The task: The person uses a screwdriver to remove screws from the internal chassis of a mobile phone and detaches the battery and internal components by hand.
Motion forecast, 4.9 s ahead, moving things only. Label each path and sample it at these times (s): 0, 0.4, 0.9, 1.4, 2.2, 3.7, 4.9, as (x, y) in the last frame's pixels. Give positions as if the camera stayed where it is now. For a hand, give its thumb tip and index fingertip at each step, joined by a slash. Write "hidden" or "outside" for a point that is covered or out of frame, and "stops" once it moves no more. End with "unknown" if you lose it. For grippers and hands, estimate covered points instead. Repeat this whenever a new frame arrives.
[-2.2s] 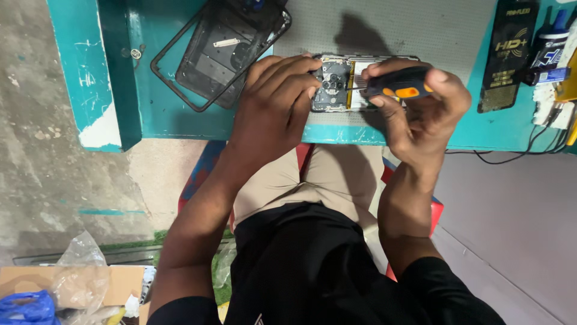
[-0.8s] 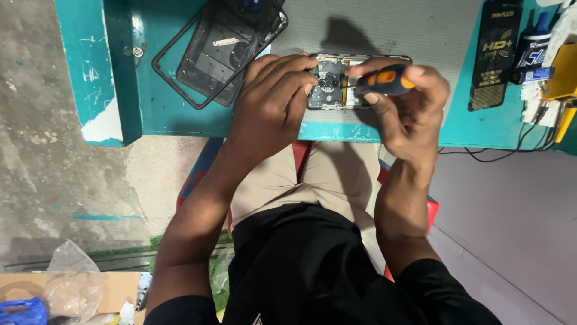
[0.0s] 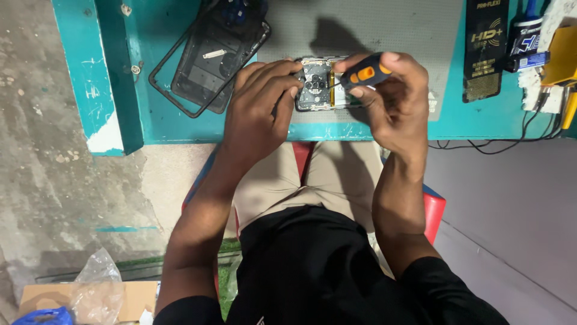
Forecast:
right hand: (351, 90)/(384, 56) (354, 87)/(382, 57) (350, 90)/(384, 56) (340, 96)/(381, 61) (341, 94)/(389, 54) (341, 89)/(374, 54) (332, 81)/(378, 41)

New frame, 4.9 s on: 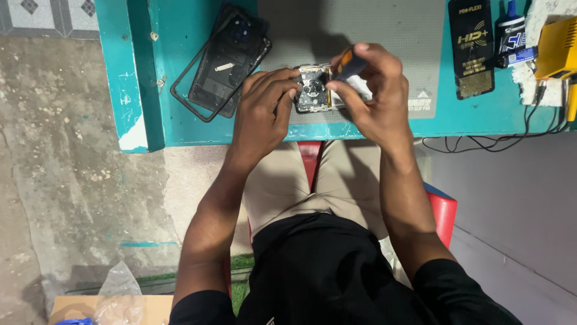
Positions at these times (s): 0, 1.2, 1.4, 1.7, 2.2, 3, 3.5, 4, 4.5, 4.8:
black and orange screwdriver: (348, 65) (348, 74) (351, 70) (349, 67) (357, 70) (318, 79) (315, 79) (315, 80) (311, 77) (315, 74)
right hand: (326, 83)/(356, 41) (336, 93)/(356, 62) (331, 88)/(362, 46) (329, 85)/(361, 46) (329, 89)/(381, 45) (307, 96)/(323, 62) (310, 89)/(318, 62) (304, 97)/(319, 61) (305, 89)/(306, 58) (301, 90)/(317, 55)

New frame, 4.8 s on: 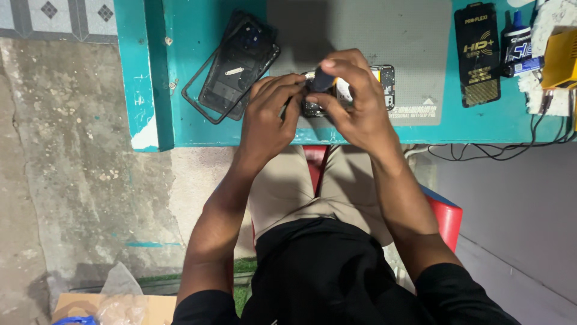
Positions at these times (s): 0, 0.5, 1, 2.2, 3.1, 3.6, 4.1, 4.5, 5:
right hand: (309, 95)/(324, 62) (320, 95)/(328, 57) (318, 107)/(327, 65) (309, 114)/(326, 75) (311, 102)/(323, 65) (320, 103)/(327, 68) (309, 106)/(328, 66) (311, 98)/(331, 56) (324, 101)/(333, 65)

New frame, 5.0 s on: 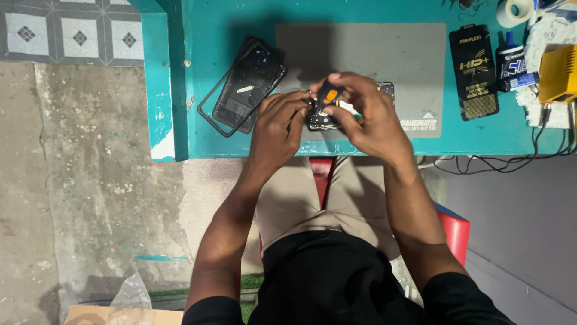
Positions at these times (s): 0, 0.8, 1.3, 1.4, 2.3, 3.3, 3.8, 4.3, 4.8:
black and orange screwdriver: (328, 94) (326, 95) (328, 90) (324, 91) (329, 85) (361, 82) (355, 105) (334, 105) (325, 106)
right hand: (327, 112)/(335, 79) (319, 116)/(331, 79) (317, 109)/(331, 71) (322, 110)/(327, 74) (320, 111)/(340, 70) (334, 103)/(385, 69) (330, 121)/(378, 92) (322, 120)/(344, 90) (314, 123)/(332, 93)

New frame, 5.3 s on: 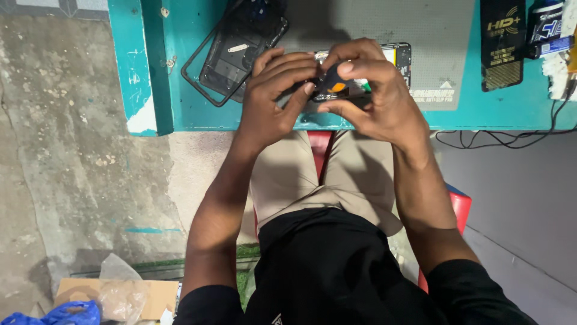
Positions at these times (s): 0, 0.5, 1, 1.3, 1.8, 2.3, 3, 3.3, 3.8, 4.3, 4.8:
black and orange screwdriver: (333, 79) (345, 67) (354, 64) (351, 64) (351, 71) (349, 74) (342, 72) (341, 74) (342, 68) (341, 75) (344, 71)
left hand: (310, 85)/(315, 72) (296, 94)/(299, 82) (304, 101)/(302, 90) (300, 99)/(298, 86) stops
right hand: (323, 107)/(345, 72) (324, 90)/(357, 51) (333, 91)/(371, 43) (325, 91)/(366, 41) (333, 97)/(368, 58) (327, 108)/(368, 66) (326, 107)/(354, 65) (326, 109)/(352, 66) (330, 90)/(349, 48) (337, 93)/(350, 64) (333, 100)/(357, 65)

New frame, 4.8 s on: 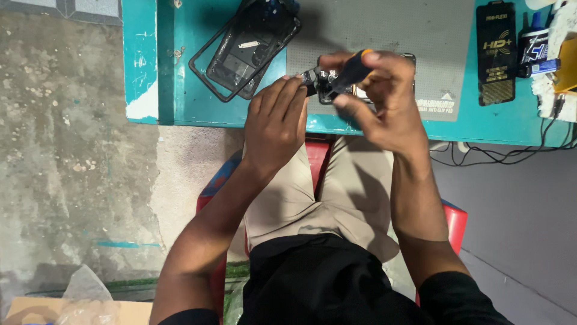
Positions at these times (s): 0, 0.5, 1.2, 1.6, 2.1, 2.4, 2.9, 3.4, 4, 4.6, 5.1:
black and orange screwdriver: (352, 71) (349, 71) (354, 72) (355, 70) (364, 68) (355, 70) (354, 66) (349, 68) (352, 67) (358, 70) (352, 67)
right hand: (338, 100)/(367, 63) (326, 104)/(365, 62) (335, 97)/(374, 58) (329, 104)/(375, 59) (337, 92)/(382, 52) (330, 95)/(370, 50) (340, 95)/(373, 50) (329, 96)/(372, 50) (334, 98)/(374, 50) (336, 93)/(376, 57) (331, 102)/(368, 51)

